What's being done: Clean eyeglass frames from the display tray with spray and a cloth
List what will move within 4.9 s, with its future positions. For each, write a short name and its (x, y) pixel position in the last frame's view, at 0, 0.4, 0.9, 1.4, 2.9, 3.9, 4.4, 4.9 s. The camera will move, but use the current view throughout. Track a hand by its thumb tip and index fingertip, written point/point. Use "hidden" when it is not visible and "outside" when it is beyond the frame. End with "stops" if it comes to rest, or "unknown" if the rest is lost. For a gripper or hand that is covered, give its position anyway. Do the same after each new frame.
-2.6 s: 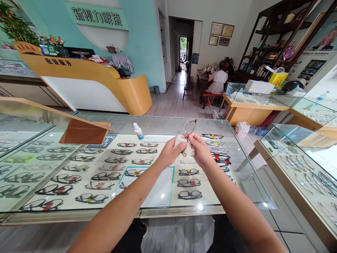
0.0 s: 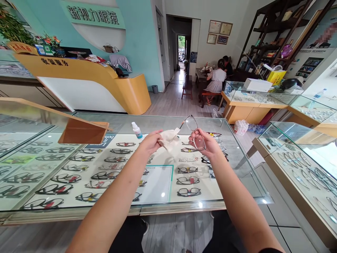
clear-framed eyeglasses with orange tag: (194, 134) (184, 136) (182, 139) (185, 135) (186, 86) (184, 87) (184, 87) (188, 85)
left hand: (164, 137)/(164, 131) (175, 138)/(169, 119) (185, 145)/(178, 129) (178, 135)/(171, 126) (179, 94)/(154, 77) (180, 94)/(155, 75) (181, 95)/(155, 74) (181, 94)/(158, 74)
right hand: (197, 128)/(197, 134) (191, 137)/(190, 144) (190, 137)/(191, 144) (199, 127)/(189, 131) (199, 96)/(212, 82) (193, 98)/(204, 84) (193, 98)/(203, 82) (197, 95)/(214, 75)

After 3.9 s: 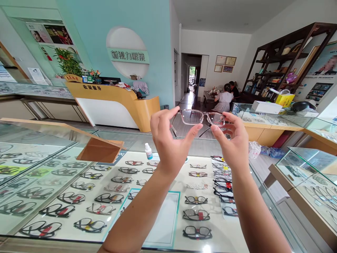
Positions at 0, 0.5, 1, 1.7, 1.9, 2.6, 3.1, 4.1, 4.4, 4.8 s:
left hand: (201, 124)/(180, 109) (202, 126)/(181, 108) (201, 123)/(182, 107) (199, 124)/(182, 109) (200, 124)/(182, 109) (199, 123)/(182, 112) (200, 124)/(182, 112) (199, 124)/(186, 114) stops
right hand: (212, 127)/(222, 113) (212, 127)/(220, 112) (217, 125)/(233, 107) (216, 125)/(231, 107) (215, 126)/(230, 107) (215, 125)/(228, 109) (213, 126)/(222, 112) (217, 125)/(230, 109) stops

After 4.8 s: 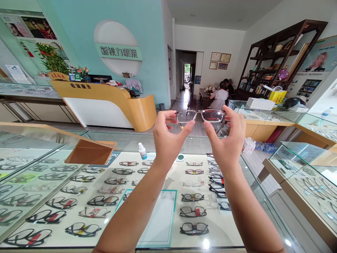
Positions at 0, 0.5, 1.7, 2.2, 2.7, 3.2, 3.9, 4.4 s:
clear-framed eyeglasses with orange tag: (200, 116) (199, 117) (188, 156) (188, 156) (187, 156) (190, 157) (190, 162) (192, 165)
left hand: (193, 122)/(177, 114) (194, 123)/(173, 113) (183, 162)/(169, 152) (184, 163)/(170, 152) (185, 163)/(172, 152) (186, 163)/(174, 151) (191, 170)/(183, 154) (189, 167)/(181, 154)
right hand: (207, 123)/(221, 106) (209, 124)/(222, 103) (209, 155)/(204, 149) (207, 156)/(202, 151) (207, 155)/(198, 153) (208, 158)/(201, 155) (196, 165)/(196, 169) (195, 165)/(194, 166)

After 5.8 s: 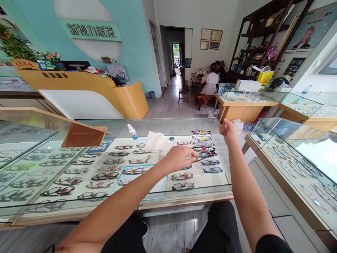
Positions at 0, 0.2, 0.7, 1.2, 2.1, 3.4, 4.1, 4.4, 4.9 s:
clear-framed eyeglasses with orange tag: (197, 159) (204, 163) (204, 161) (203, 162) (194, 120) (188, 73) (191, 80) (192, 100) (185, 131)
left hand: (194, 158)/(193, 160) (205, 163)/(203, 165) (206, 161)/(204, 162) (206, 155)/(205, 155) (196, 116)/(190, 122) (147, 89)/(118, 41) (149, 91)/(122, 45) (165, 106)/(157, 95) (184, 126)/(181, 133)
right hand: (223, 119)/(228, 130) (228, 124)/(232, 134) (225, 123)/(228, 134) (222, 124)/(226, 134) (216, 126)/(216, 127) (251, 68)/(244, 64) (252, 77)/(241, 76) (228, 104)/(224, 100) (188, 148)/(183, 145)

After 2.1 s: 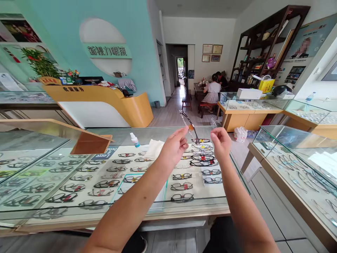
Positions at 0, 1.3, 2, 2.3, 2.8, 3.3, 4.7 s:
clear-framed eyeglasses with orange tag: (190, 127) (170, 91) (172, 96) (181, 111) (181, 139) (193, 164) (202, 172)
left hand: (190, 124)/(186, 130) (132, 107)/(111, 72) (130, 111)/(113, 75) (156, 117)/(151, 107) (178, 134)/(177, 140) (194, 163)/(192, 165) (203, 160)/(203, 162)
right hand: (211, 133)/(212, 134) (215, 88)/(213, 84) (219, 94)/(215, 92) (209, 115)/(207, 111) (183, 155)/(177, 152) (216, 134)/(215, 137) (216, 135)/(218, 141)

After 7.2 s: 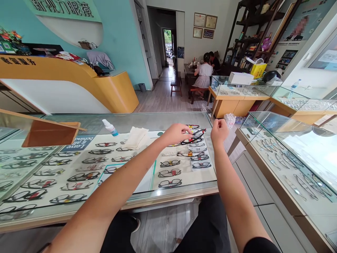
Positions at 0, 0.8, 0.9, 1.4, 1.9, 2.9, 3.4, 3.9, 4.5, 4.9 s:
black-framed eyeglasses with red tag: (193, 137) (134, 129) (134, 128) (140, 131) (140, 129) (137, 127) (137, 127) (136, 126) (133, 126) (137, 123)
left hand: (191, 136)/(190, 137) (139, 128)/(143, 129) (139, 128)/(143, 130) (147, 133)/(150, 133) (145, 130)/(149, 131) (144, 130)/(145, 129) (144, 129)/(145, 129) (145, 130)/(147, 132) (137, 125)/(143, 129) (139, 129)/(137, 124)
right hand: (216, 120)/(214, 125) (151, 132)/(153, 133) (151, 133)/(153, 134) (149, 132)/(151, 135) (151, 131)/(154, 135) (153, 133)/(159, 120) (151, 135)/(152, 130) (147, 141)/(146, 131) (149, 134)/(147, 134) (161, 122)/(161, 123)

